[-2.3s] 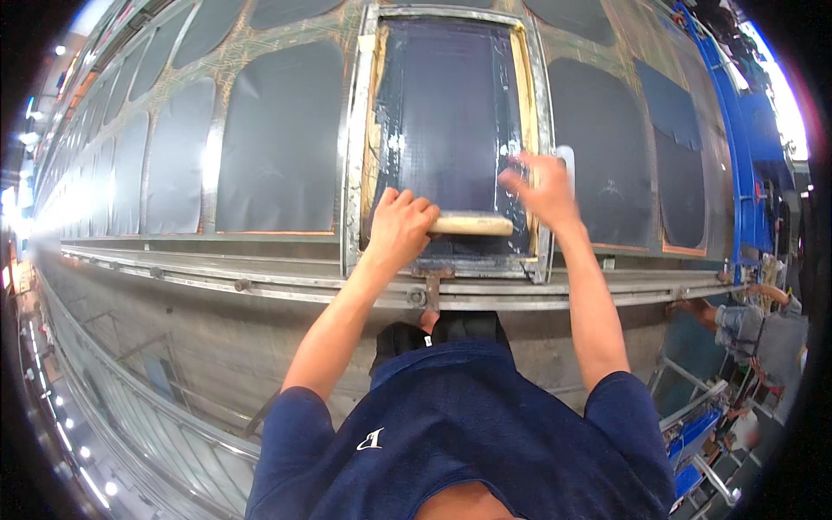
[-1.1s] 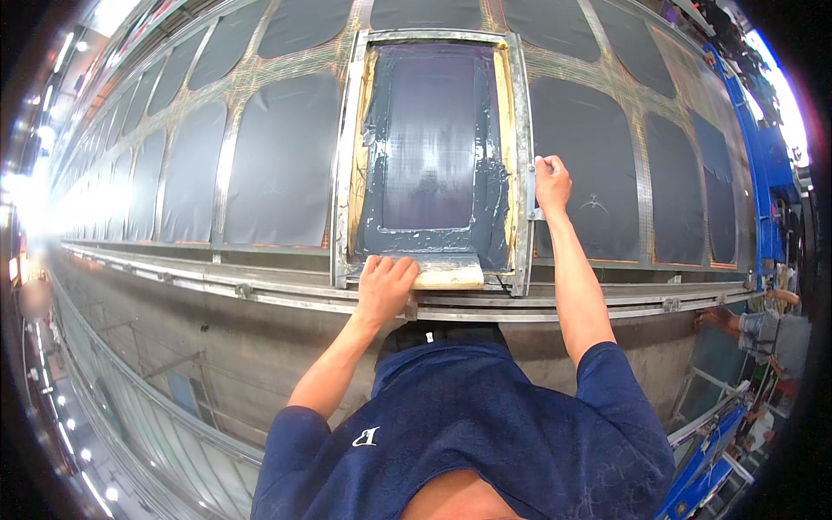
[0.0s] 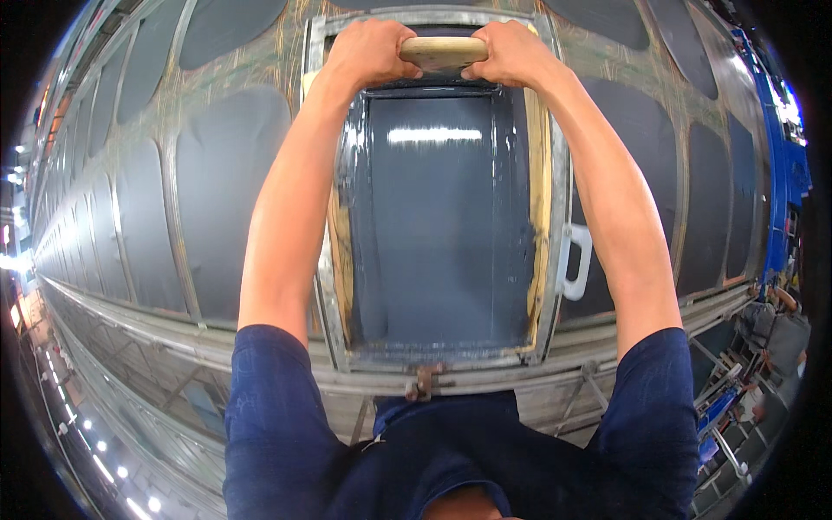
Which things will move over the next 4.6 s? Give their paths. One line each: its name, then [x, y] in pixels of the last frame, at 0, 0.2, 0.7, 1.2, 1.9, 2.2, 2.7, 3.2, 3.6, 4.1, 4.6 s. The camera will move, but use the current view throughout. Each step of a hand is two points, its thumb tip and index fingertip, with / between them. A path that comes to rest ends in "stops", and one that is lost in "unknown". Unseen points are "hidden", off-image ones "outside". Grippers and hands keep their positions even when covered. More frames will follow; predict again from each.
wooden-handled squeegee: [443, 52] [455, 168] [449, 225] [437, 11] [447, 308] [445, 311] [302, 306] [259, 338] [225, 181] [221, 61] [241, 227]
metal screen-printing frame: [439, 201] [439, 201] [439, 201] [439, 201] [439, 201] [438, 166] [315, 164] [265, 179] [262, 193] [249, 186] [249, 186]
left hand: [416, 72]/[409, 52] [421, 183]/[412, 170] [407, 237]/[406, 224] [412, 31]/[407, 11] [409, 315]/[415, 312] [408, 312]/[415, 304] [280, 314]/[283, 305] [240, 338]/[241, 331] [202, 191]/[202, 176] [205, 84]/[204, 68] [221, 239]/[216, 233]
right hand: [469, 76]/[479, 59] [479, 185]/[492, 169] [479, 232]/[484, 224] [463, 33]/[466, 19] [475, 314]/[478, 294] [577, 185]/[580, 188] [446, 174]/[455, 175] [356, 180]/[372, 182] [350, 208]/[372, 210] [239, 68]/[252, 44] [271, 237]/[277, 230]

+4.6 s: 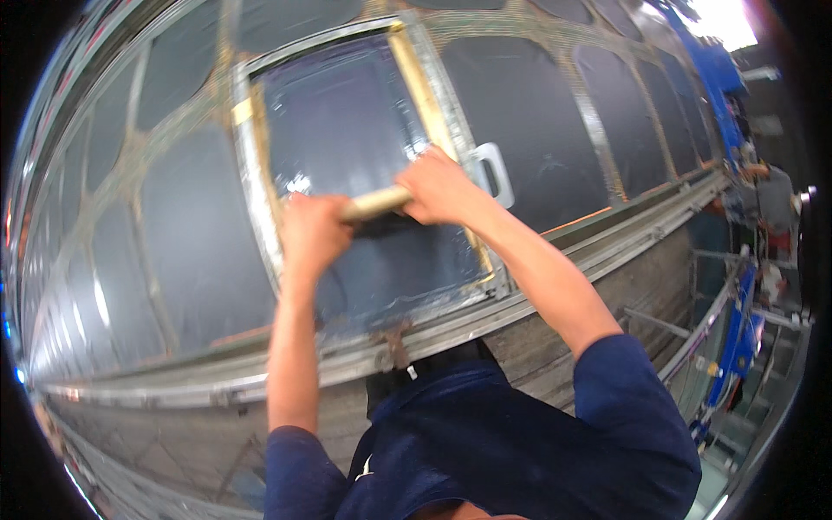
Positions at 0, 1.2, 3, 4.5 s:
wooden-handled squeegee: [374, 204] [338, 79] [248, 354] [239, 319]
metal screen-printing frame: [367, 175] [367, 175] [228, 217] [232, 227]
left hand: [349, 223]/[345, 216] [315, 100]/[310, 88] [230, 360]/[228, 348] [216, 327]/[215, 319]
right hand: [408, 208]/[416, 197] [363, 87]/[368, 73] [300, 176]/[313, 175] [264, 308]/[251, 299]

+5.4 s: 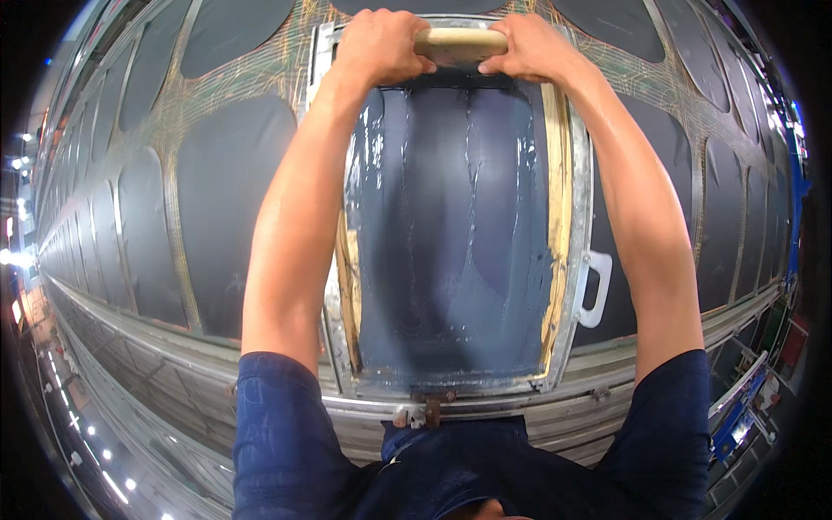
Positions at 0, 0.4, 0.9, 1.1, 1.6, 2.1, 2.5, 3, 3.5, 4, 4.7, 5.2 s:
wooden-handled squeegee: [458, 44] [471, 309] [458, 318] [441, 322] [248, 330] [268, 357] [231, 149] [227, 89] [276, 347] [232, 118] [243, 226] [278, 348]
metal screen-printing frame: [452, 211] [452, 211] [466, 177] [472, 180] [266, 201] [280, 232] [279, 232] [279, 232] [279, 232] [279, 232] [279, 232] [282, 222]
left hand: [428, 66]/[420, 41] [426, 307]/[428, 307] [410, 338]/[414, 333] [402, 336]/[411, 331] [232, 339]/[233, 336] [248, 345]/[250, 340] [207, 169]/[209, 157] [212, 121]/[210, 96] [250, 345]/[251, 342] [212, 147]/[206, 132] [227, 244]/[220, 237] [255, 346]/[255, 344]
right hand: [486, 68]/[494, 48] [502, 307]/[503, 295] [589, 213]/[591, 212] [600, 208]/[595, 205] [356, 221]/[364, 218] [382, 219]/[392, 216] [301, 180]/[319, 150] [248, 105]/[253, 83] [304, 347]/[298, 341] [254, 135]/[259, 111] [271, 237]/[271, 221] [372, 230]/[397, 222]

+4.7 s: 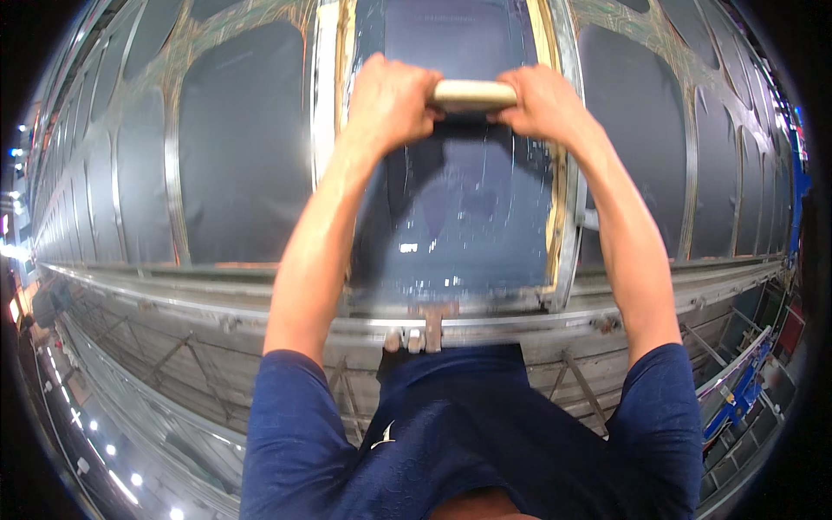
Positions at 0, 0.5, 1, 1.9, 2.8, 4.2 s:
wooden-handled squeegee: [468, 95] [463, 253] [367, 251] [266, 183] [285, 62] [284, 41]
metal screen-printing frame: [452, 136] [448, 123] [372, 115] [292, 138] [271, 154] [271, 154]
left hand: [434, 111]/[429, 99] [419, 256]/[428, 250] [331, 264]/[335, 246] [243, 192]/[246, 172] [261, 83]/[261, 67] [264, 64]/[263, 47]
right hand: [498, 116]/[501, 100] [590, 135]/[597, 136] [530, 117]/[526, 120] [405, 153]/[418, 155] [310, 77]/[319, 58] [310, 55]/[316, 39]

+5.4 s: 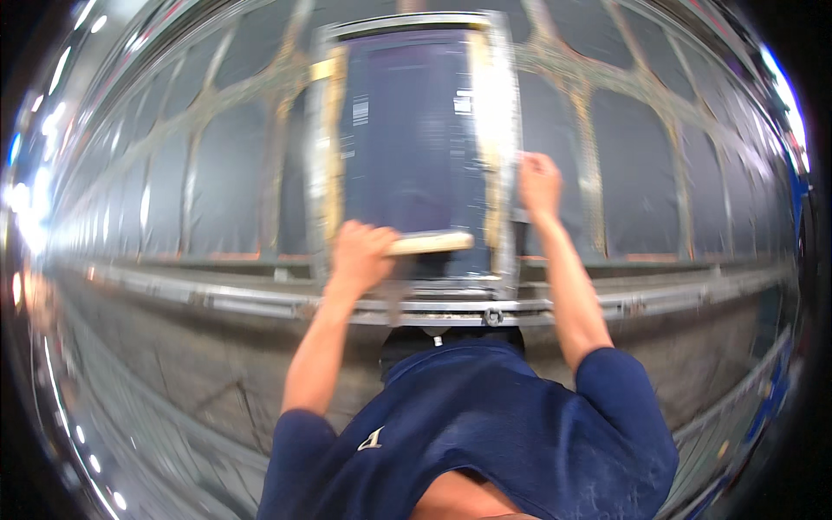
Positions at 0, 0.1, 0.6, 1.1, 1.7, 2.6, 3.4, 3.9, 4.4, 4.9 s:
wooden-handled squeegee: [416, 244] [370, 250] [364, 259] [382, 73] [389, 82] [392, 53] [372, 233] [369, 244] [237, 250] [235, 231]
metal screen-printing frame: [413, 149] [380, 151] [387, 160] [389, 169] [389, 169] [389, 169] [389, 169] [404, 167] [285, 158] [286, 163]
left hand: [387, 258]/[395, 242] [345, 262]/[353, 245] [333, 264]/[344, 247] [360, 82]/[363, 71] [369, 97]/[369, 84] [372, 65]/[371, 52] [347, 238]/[352, 226] [338, 251]/[344, 236] [220, 256]/[223, 243] [221, 230]/[225, 220]
right hand: [522, 155]/[524, 158] [482, 151]/[485, 156] [485, 155]/[490, 160] [438, 80]/[448, 60] [411, 96]/[421, 87] [409, 67]/[417, 56] [398, 239]/[402, 224] [493, 146]/[501, 158] [331, 146]/[341, 155] [328, 152]/[341, 157]

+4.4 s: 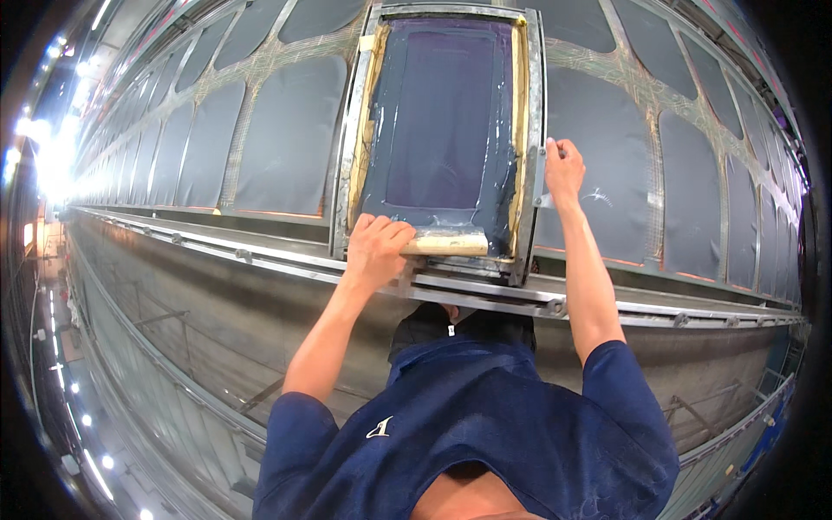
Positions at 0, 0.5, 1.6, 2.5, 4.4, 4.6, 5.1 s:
wooden-handled squeegee: [433, 243] [422, 218] [475, 211] [341, 176] [448, 69] [451, 46] [451, 56]
left hand: [397, 250]/[412, 233] [393, 214]/[403, 202] [468, 184]/[482, 191] [348, 199]/[334, 198] [419, 74]/[427, 69] [429, 51]/[430, 44] [431, 64]/[432, 53]
right hand: [551, 141]/[553, 152] [541, 146]/[546, 154] [597, 289]/[592, 290] [595, 282]/[588, 288] [467, 84]/[476, 72] [472, 60]/[481, 52] [471, 70]/[477, 63]

